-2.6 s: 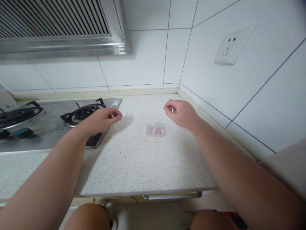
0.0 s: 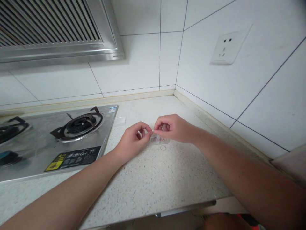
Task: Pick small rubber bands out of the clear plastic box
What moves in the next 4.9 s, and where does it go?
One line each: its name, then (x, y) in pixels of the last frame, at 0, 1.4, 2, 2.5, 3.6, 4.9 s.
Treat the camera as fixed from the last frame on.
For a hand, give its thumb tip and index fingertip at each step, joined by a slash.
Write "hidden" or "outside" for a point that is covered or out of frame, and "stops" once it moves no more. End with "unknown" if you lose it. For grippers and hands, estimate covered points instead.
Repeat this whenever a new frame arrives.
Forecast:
small white rubber band: (163, 148) (163, 148) (163, 148) (161, 147) (150, 135) (155, 138)
left hand: (152, 133)/(150, 133) (151, 141)/(151, 143) (159, 150)/(163, 152) (156, 148)/(156, 151) (149, 131)/(148, 136) (156, 138)/(153, 135)
right hand: (153, 134)/(156, 133) (163, 123)/(163, 124) (163, 128)/(161, 129) stops

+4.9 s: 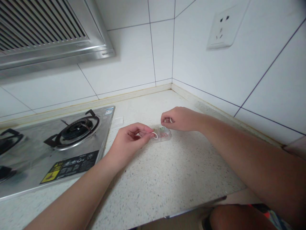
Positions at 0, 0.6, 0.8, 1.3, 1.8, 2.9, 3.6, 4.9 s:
small white rubber band: (154, 135) (154, 135) (154, 135) (153, 134) (152, 134) (153, 135) (150, 129) (159, 126)
left hand: (156, 135)/(152, 133) (154, 134)/(151, 134) (155, 134)/(151, 133) (154, 132)/(150, 132) (153, 132)/(150, 133) (154, 134)/(150, 134) (152, 130)/(147, 128) (150, 132)/(149, 133)
right hand: (164, 124)/(164, 126) (164, 125)/(164, 126) (164, 125)/(164, 126) (164, 126)/(164, 125) (164, 126)/(163, 125) (163, 127)/(162, 125) (151, 136)/(153, 133) (161, 126)/(161, 127)

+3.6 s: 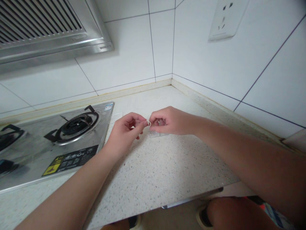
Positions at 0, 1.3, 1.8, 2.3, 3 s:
small white rubber band: (149, 123) (158, 121) (161, 123) stops
left hand: (151, 124)/(145, 123) (149, 126)/(148, 128) (148, 127)/(147, 129) (149, 128)/(148, 130) (149, 130)/(149, 132)
right hand: (150, 130)/(152, 128) (160, 121)/(161, 122) (164, 122)/(165, 123) stops

